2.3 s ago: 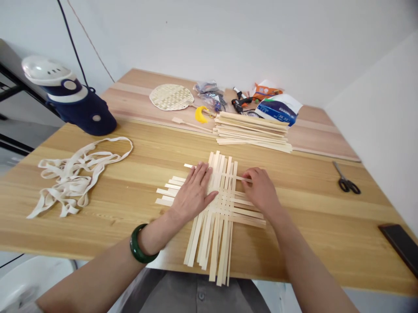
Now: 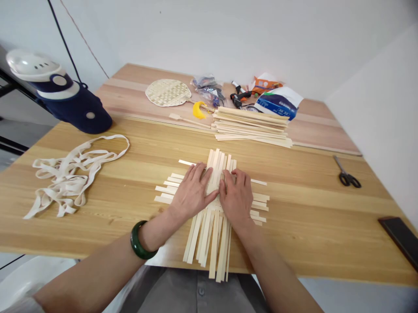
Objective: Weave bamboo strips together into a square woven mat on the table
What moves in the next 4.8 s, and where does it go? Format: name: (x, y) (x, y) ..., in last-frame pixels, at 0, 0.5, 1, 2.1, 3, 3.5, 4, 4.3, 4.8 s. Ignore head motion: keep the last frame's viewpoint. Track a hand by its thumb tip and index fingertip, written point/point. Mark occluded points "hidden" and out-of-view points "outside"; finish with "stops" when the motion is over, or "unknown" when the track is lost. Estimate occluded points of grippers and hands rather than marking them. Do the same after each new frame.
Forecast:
woven bamboo strip mat: (215, 200) (215, 200) (215, 200) (214, 201) (216, 187) stops
single bamboo strip: (223, 173) (222, 175) (222, 177) (221, 179) (220, 168) stops
left hand: (217, 189)/(213, 171) (217, 190)/(213, 172) (217, 190)/(212, 177) (219, 204)/(216, 176) (216, 186)/(209, 166) (218, 182)/(214, 165) (216, 176)/(221, 160) (205, 163)/(210, 153) (201, 160)/(207, 152)
right hand: (224, 180)/(223, 172) (224, 181)/(222, 174) (226, 182)/(222, 176) (233, 181)/(230, 171) (229, 186)/(232, 168) (225, 177)/(224, 166) stops

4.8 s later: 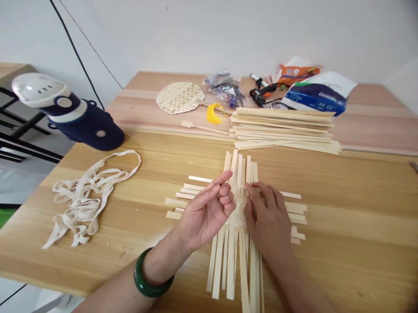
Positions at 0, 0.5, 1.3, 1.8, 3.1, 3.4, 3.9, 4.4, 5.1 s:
woven bamboo strip mat: (236, 215) (236, 214) (237, 213) (235, 212) (236, 216) (238, 216) (240, 239) stops
single bamboo strip: (243, 187) (243, 186) (244, 187) (243, 187) (243, 188) (244, 189) (247, 205) stops
left hand: (222, 188)/(229, 175) (224, 200)/(231, 177) (216, 182)/(220, 174) (226, 192)/(230, 179) (241, 216)/(268, 198) (236, 205)/(234, 175) (229, 239)/(228, 204) (231, 258)/(233, 218) (214, 218)/(221, 201)
right hand: (249, 199)/(247, 185) (250, 199)/(247, 185) (250, 199)/(247, 185) (250, 200)/(246, 186) (251, 201)/(246, 188) (256, 201)/(250, 188) (257, 258)/(245, 252) (252, 270)/(235, 259) (267, 215)/(260, 200)

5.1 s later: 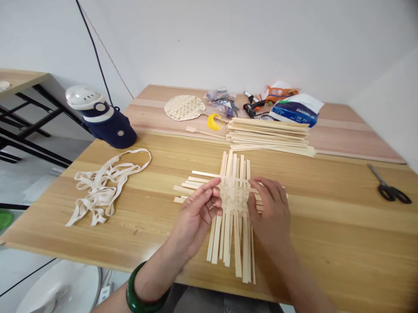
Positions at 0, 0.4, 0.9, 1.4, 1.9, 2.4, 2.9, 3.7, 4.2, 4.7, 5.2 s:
left hand: (215, 190)/(220, 181) (226, 193)/(226, 176) (234, 196)/(227, 175) (237, 196)/(227, 178) (238, 197)/(227, 179) (238, 198)/(226, 180) (234, 195)/(227, 179) (234, 195)/(225, 180) (234, 196)/(225, 183) (223, 188)/(225, 180) (219, 190)/(218, 176)
right hand: (254, 194)/(248, 183) (242, 188)/(242, 179) (241, 187)/(242, 180) (241, 187)/(242, 180) (241, 187)/(242, 181) (241, 188)/(241, 183) (244, 188)/(242, 182) (243, 187)/(241, 183) (243, 188)/(241, 188) (256, 187)/(250, 182) (254, 189)/(251, 187)

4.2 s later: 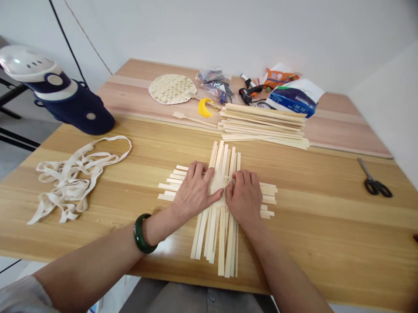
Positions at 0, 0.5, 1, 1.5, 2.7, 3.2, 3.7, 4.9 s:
left hand: (223, 190)/(214, 176) (210, 182)/(213, 173) (206, 184)/(206, 168) (215, 188)/(208, 171) (218, 191)/(210, 174) (216, 191)/(209, 172) (223, 192)/(220, 174) (229, 195)/(222, 174)
right hand: (233, 182)/(230, 182) (246, 181)/(240, 176) (244, 183)/(240, 180) (240, 182)/(239, 182) (240, 183)/(239, 184) (241, 183)/(239, 181) (236, 185)/(233, 177) (239, 184)/(234, 176)

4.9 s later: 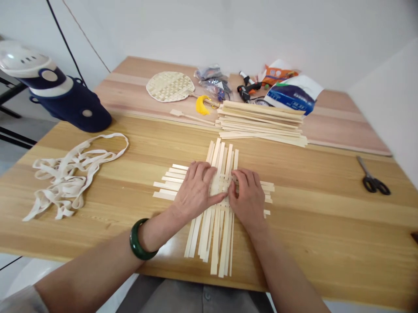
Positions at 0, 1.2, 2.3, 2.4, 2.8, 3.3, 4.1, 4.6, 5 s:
woven bamboo strip mat: (217, 191) (215, 189) (210, 205) (210, 206) (214, 208) (213, 210) (214, 215) (212, 215) (211, 214)
single bamboo strip: (222, 176) (219, 172) (216, 185) (216, 187) (217, 189) (215, 192) (216, 196) (214, 195) (213, 194)
left hand: (225, 193)/(218, 172) (200, 169)/(203, 164) (194, 179)/(199, 176) (192, 180)/(199, 178) (181, 176)/(188, 175) (189, 186)/(193, 192) (195, 192)/(193, 196) (194, 192)/(187, 200) (196, 190)/(186, 198)
right hand: (235, 182)/(230, 174) (240, 173)/(236, 163) (239, 187)/(237, 194) (239, 188)/(238, 194) (240, 189)/(239, 196) (238, 194)/(238, 200) (239, 194)/(241, 201) (238, 194)/(240, 202) (233, 194)/(241, 203)

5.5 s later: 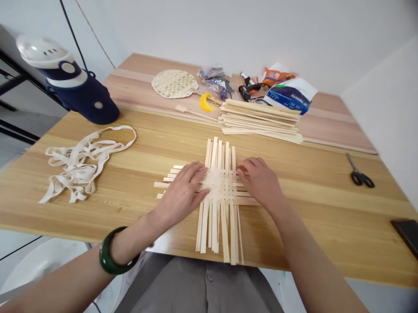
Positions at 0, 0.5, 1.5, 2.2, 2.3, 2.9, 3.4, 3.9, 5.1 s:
left hand: (207, 187)/(210, 170) (216, 186)/(212, 168) (219, 186)/(216, 169) (220, 184)/(217, 170) (220, 183)/(217, 169) (217, 178)/(217, 169) (217, 178)/(218, 170) (210, 183)/(211, 169) (218, 186)/(211, 173)
right hand: (239, 170)/(237, 172) (225, 178)/(224, 170) (224, 174)/(221, 168) (225, 174)/(222, 171) (225, 173)/(222, 172) (224, 173)/(221, 173) (225, 174)/(221, 174) (228, 176)/(223, 173) (225, 174)/(221, 176)

